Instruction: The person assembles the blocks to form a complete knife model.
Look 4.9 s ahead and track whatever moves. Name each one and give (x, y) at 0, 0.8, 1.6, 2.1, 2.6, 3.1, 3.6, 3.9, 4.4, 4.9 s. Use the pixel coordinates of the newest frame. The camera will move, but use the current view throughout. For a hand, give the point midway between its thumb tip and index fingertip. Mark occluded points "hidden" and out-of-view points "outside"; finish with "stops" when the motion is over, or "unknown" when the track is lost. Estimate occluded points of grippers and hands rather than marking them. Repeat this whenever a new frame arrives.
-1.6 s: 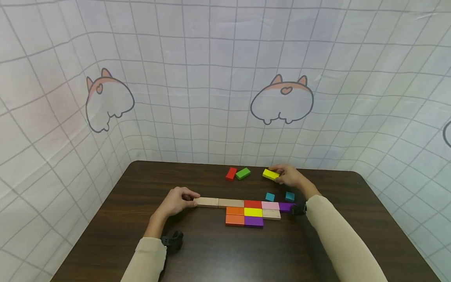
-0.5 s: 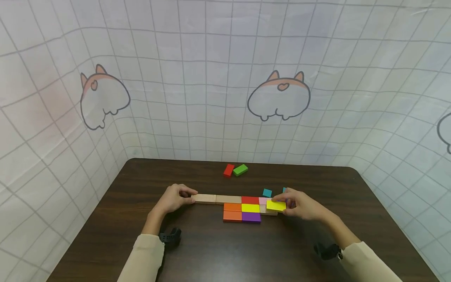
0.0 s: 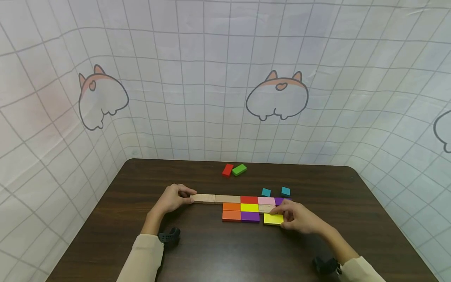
green rectangular block: (240, 169) (240, 169) (240, 169) (240, 169) (240, 169) (240, 169) (239, 169) (240, 172) (239, 175) (240, 179)
right hand: (273, 216) (274, 216) (272, 215) (272, 214) (264, 188) (246, 172) (242, 167) (241, 170) (242, 174) (243, 177)

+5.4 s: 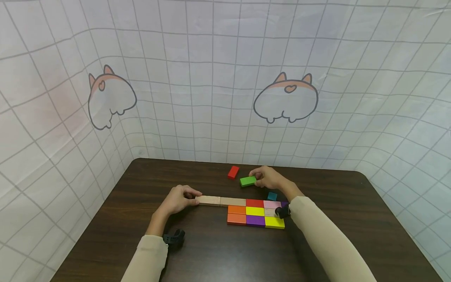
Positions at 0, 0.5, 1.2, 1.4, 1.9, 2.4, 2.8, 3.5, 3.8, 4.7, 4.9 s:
green rectangular block: (248, 181) (249, 181) (257, 192) (257, 200) (250, 224) (244, 233) (242, 233) (240, 231) (238, 230) stops
right hand: (250, 179) (252, 178) (260, 190) (260, 199) (254, 220) (248, 228) (246, 230) (244, 229) (242, 227) (241, 226) (241, 220)

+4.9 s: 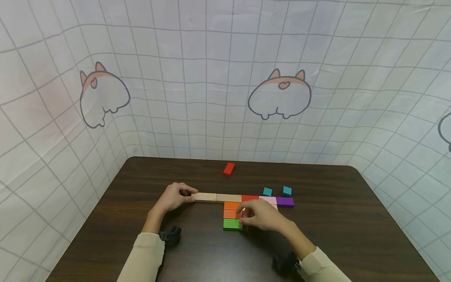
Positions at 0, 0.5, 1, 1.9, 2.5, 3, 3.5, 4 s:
red rectangular block: (229, 168) (229, 168) (229, 168) (228, 171) (226, 175) (232, 176) (245, 185) (253, 194)
right hand: (237, 215) (235, 179) (232, 168) (229, 167) (229, 173) (235, 174) (247, 184) (256, 193)

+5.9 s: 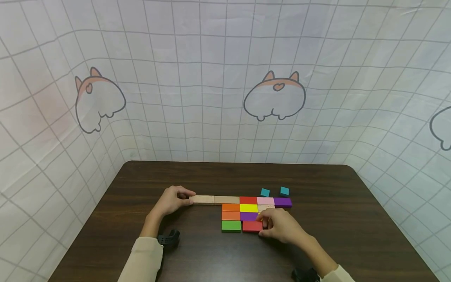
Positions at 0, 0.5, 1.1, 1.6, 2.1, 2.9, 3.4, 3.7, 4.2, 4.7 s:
small teal block: (285, 191) (285, 191) (285, 191) (285, 191) (285, 191) (286, 189) (285, 189) (287, 188) (289, 191) (286, 205)
right hand: (256, 225) (257, 226) (255, 225) (257, 219) (278, 189) (283, 186) (283, 187) (283, 186) (285, 190) (282, 203)

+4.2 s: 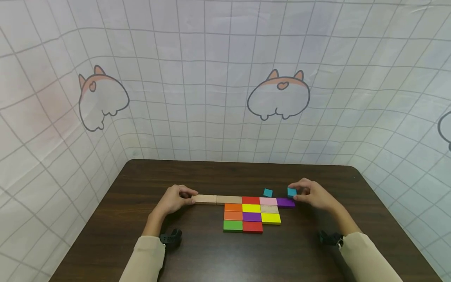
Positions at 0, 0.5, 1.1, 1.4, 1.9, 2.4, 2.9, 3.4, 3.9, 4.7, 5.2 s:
small teal block: (292, 192) (289, 206) (287, 211) (286, 211) (285, 211) (283, 211) stops
right hand: (288, 191) (285, 204) (284, 209) (284, 209) (284, 209) (283, 209) (281, 208) (282, 207) (274, 191) (265, 186) (264, 187)

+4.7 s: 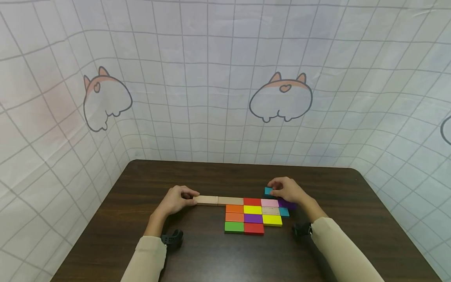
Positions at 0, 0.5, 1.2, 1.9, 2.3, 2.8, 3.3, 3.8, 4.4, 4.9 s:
small teal block: (268, 191) (267, 191) (272, 190) (283, 211) (279, 223) (274, 229) (273, 230) (270, 230) stops
right hand: (267, 188) (266, 189) (271, 189) (280, 208) (277, 221) (273, 227) (272, 228) stops

